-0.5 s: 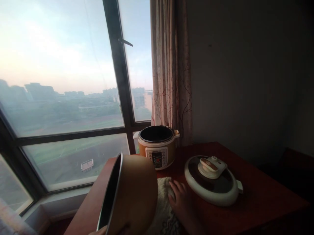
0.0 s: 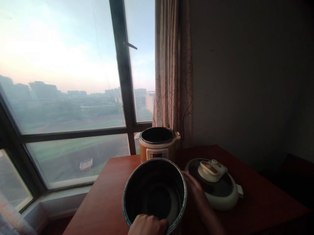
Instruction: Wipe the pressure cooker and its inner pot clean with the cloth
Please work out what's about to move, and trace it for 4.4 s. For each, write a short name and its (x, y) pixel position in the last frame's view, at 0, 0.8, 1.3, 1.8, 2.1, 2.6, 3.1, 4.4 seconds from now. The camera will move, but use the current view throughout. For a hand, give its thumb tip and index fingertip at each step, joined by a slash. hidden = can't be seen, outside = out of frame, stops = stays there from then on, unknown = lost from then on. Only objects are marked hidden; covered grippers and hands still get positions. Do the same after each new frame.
inner pot with black interior: hidden (158, 193) (160, 196) (160, 167) (157, 124) (157, 126) (158, 131) (156, 142)
gold and white pressure cooker body: (158, 146) (158, 146) (158, 146) (158, 146) (158, 146) (158, 146) (158, 146) (156, 163)
right hand: (187, 174)/(181, 171) (184, 178)/(182, 169) (187, 181)/(185, 172) (190, 155)/(189, 144) (179, 119)/(179, 112) (174, 120)/(173, 115) (170, 127)/(172, 126) (170, 139)/(172, 138)

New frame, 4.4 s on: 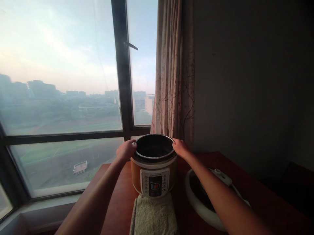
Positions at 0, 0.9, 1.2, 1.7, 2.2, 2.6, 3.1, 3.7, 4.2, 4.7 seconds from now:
white and brown cooker lid: (215, 196) (215, 196) (215, 196) (214, 194) (217, 171) (160, 152) (140, 149) (146, 149) stops
left hand: (137, 143)/(136, 141) (132, 166)/(129, 159) (133, 186)/(132, 180) (133, 191)/(132, 185) (135, 191)/(133, 186) (136, 192)/(133, 186) (136, 192)/(133, 186) (137, 193)/(133, 186) (137, 195)/(133, 187) (136, 196)/(133, 187)
right hand: (170, 145)/(172, 143) (179, 151)/(178, 145) (202, 167)/(199, 163) (204, 176)/(205, 172) (215, 149)/(217, 148) (173, 131)/(177, 127) (146, 133)/(153, 132) (145, 133)/(152, 133) (145, 135)/(152, 135) (145, 136)/(151, 136)

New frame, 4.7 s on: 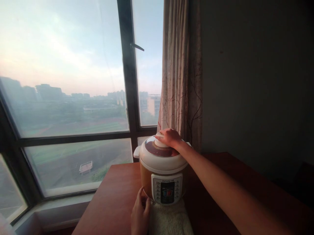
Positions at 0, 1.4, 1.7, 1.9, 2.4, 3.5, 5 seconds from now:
gold and white pressure cooker body: (164, 180) (165, 181) (165, 181) (168, 180) (191, 179) (214, 183) (213, 184)
white and brown cooker lid: (164, 151) (164, 150) (165, 150) (168, 149) (190, 148) (213, 152) (212, 152)
left hand: (148, 197)/(143, 188) (138, 150)/(143, 151) (139, 150)/(145, 149) (142, 150)/(147, 149) (164, 149)/(167, 150) (184, 153)/(188, 157) (162, 216)/(166, 206)
right hand: (155, 136)/(160, 136) (192, 150)/(192, 157) (195, 149)/(193, 155) (198, 148)/(196, 154) (220, 149)/(217, 154) (239, 154)/(236, 156) (175, 221)/(170, 205)

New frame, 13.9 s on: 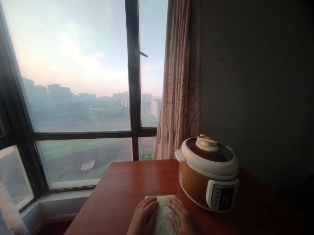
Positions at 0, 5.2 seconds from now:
left hand: (156, 212)/(159, 204) (153, 201)/(155, 200)
right hand: (169, 216)/(165, 206) (175, 198)/(174, 190)

